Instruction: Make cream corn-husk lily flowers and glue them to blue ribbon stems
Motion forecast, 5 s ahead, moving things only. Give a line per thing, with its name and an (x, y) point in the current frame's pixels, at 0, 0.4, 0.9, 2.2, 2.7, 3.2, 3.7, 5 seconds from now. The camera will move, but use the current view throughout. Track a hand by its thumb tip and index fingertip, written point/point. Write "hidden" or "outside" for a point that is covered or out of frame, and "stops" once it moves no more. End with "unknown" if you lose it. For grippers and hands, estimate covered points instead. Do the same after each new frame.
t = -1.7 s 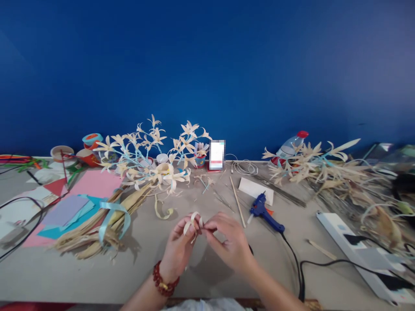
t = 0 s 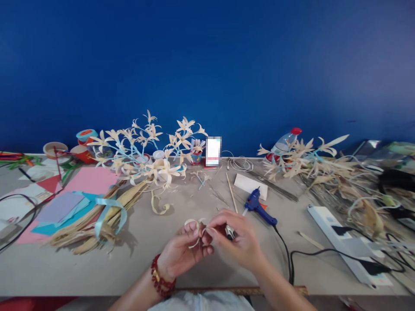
small cream corn-husk lily flower: (197, 230) (196, 229) (196, 229) (198, 228) (198, 228) (197, 230) (197, 229) (200, 222)
right hand: (210, 229)/(208, 234) (209, 227)/(205, 230) (209, 225)/(206, 229) (206, 227)/(203, 224) (208, 225)/(204, 222) (208, 227)/(205, 222) (208, 228)/(205, 222) (204, 236)/(200, 230)

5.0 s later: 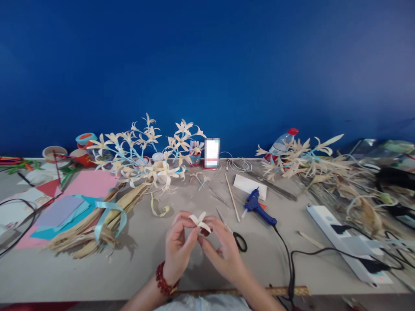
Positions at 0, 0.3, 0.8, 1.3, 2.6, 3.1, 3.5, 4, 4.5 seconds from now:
small cream corn-husk lily flower: (200, 223) (200, 222) (201, 219) (195, 220) (193, 213) (193, 212) (196, 213) stops
blue hot glue gun: (255, 203) (255, 203) (255, 203) (254, 201) (224, 246) (223, 246) (226, 247) (224, 252) (228, 253)
left hand: (197, 227)/(197, 231) (197, 226)/(197, 230) (197, 226)/(196, 228) (192, 226)/(193, 224) (191, 221)/(191, 222) (193, 222)/(192, 223) (197, 220)/(195, 223) stops
right hand: (204, 237)/(200, 231) (201, 231)/(199, 233) (205, 230)/(202, 231) (259, 209)/(261, 198) (227, 252)/(222, 250) (225, 251)/(222, 249) (226, 254)/(224, 244) (226, 258)/(226, 248) (228, 258)/(228, 251)

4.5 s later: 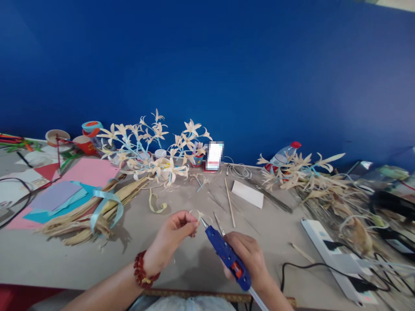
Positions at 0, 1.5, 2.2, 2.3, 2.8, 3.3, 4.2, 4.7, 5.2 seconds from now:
small cream corn-husk lily flower: (197, 215) (198, 215) (199, 216) (199, 216) (186, 215) (165, 203) (180, 211) (190, 215) (198, 215)
blue hot glue gun: (226, 255) (228, 257) (228, 260) (228, 260) (251, 213) (252, 208) stops
cream corn-husk petal: hidden hidden hidden hidden hidden hidden (199, 205) (209, 224) (207, 220)
left hand: (200, 221)/(196, 225) (200, 223)/(197, 226) (200, 224)/(197, 228) (199, 223)/(196, 229) (184, 223)/(182, 225) (169, 211)/(167, 209) (179, 219)/(177, 219) (189, 224)/(187, 224) (198, 224)/(195, 225)
right hand: (223, 260)/(224, 253) (226, 258)/(226, 258) (227, 262)/(227, 259) (227, 262)/(227, 260) (249, 223)/(250, 217) (254, 212)/(253, 208) (203, 202)/(197, 202) (217, 227)/(211, 228) (214, 227)/(207, 226)

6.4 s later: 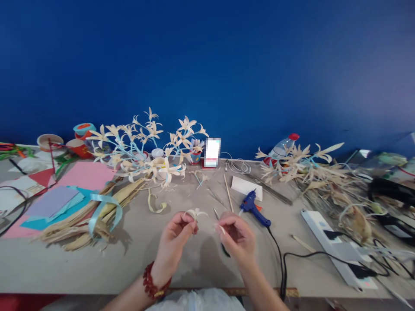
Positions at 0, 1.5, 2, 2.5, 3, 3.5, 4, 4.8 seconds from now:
small cream corn-husk lily flower: (196, 213) (197, 218) (197, 217) (203, 231) (205, 235) (206, 235) (195, 220) (194, 213)
cream corn-husk petal: (219, 227) (205, 223) (204, 220) (207, 243) (210, 248) (211, 249) (196, 228) (187, 217)
left hand: (195, 220)/(193, 224) (201, 224)/(199, 230) (201, 225)/(198, 229) (198, 235)/(202, 239) (196, 237)/(202, 240) (197, 238)/(203, 241) (192, 227)/(192, 228) (194, 222)/(193, 225)
right hand: (216, 224)/(216, 227) (209, 220)/(207, 221) (210, 222)/(208, 218) (207, 236)/(211, 222) (207, 238)/(208, 228) (209, 238)/(209, 228) (216, 230)/(214, 219) (197, 229)/(196, 235)

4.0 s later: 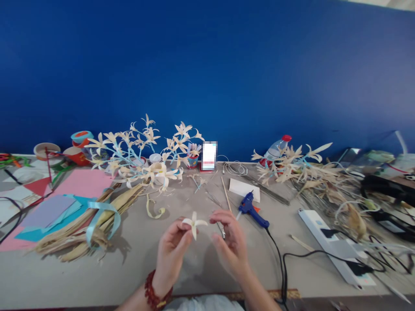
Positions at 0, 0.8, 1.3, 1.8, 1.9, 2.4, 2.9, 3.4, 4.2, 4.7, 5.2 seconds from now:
small cream corn-husk lily flower: (194, 224) (193, 217) (187, 220) (186, 220) (186, 220) (190, 213) (195, 212) stops
blue hot glue gun: (248, 206) (248, 206) (248, 206) (248, 204) (248, 205) (264, 209) (250, 222) (227, 242) (228, 244) (226, 246) (225, 246)
cream corn-husk petal: (195, 232) (186, 222) hidden hidden hidden hidden hidden hidden hidden hidden hidden
left hand: (191, 231)/(190, 232) (193, 226)/(192, 229) (187, 228)/(186, 226) (187, 228)/(185, 229) (186, 228)/(185, 230) (189, 220)/(189, 224) (194, 221)/(192, 224) stops
right hand: (214, 233)/(212, 222) (195, 233)/(195, 239) (240, 216)/(238, 210) (251, 213)/(251, 203) (252, 213)/(251, 204) (257, 217)/(254, 210) unknown

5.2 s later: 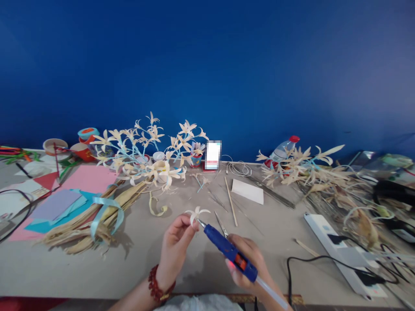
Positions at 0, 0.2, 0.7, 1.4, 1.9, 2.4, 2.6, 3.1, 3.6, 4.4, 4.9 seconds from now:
small cream corn-husk lily flower: (196, 213) (197, 214) (186, 214) (182, 213) (182, 214) (182, 215) (183, 214) (183, 215) (190, 220) (192, 225) (192, 225)
blue hot glue gun: (228, 251) (228, 249) (255, 209) (243, 200) stops
left hand: (197, 223)/(195, 226) (196, 224)/(195, 226) (186, 222)/(185, 224) (182, 222)/(181, 222) (180, 221)/(180, 225) (181, 222)/(181, 225) (181, 222)/(181, 224) (182, 223)/(181, 225) (188, 228)/(187, 234) stops
right hand: (230, 257)/(228, 255) (231, 255)/(227, 252) (250, 218)/(250, 211) (224, 184)/(222, 184) (201, 173)/(201, 170) (195, 184)/(196, 184) (201, 175)/(202, 176) (203, 179)/(204, 180) (205, 190)/(202, 189) (205, 183)/(202, 187) (216, 174)/(215, 176)

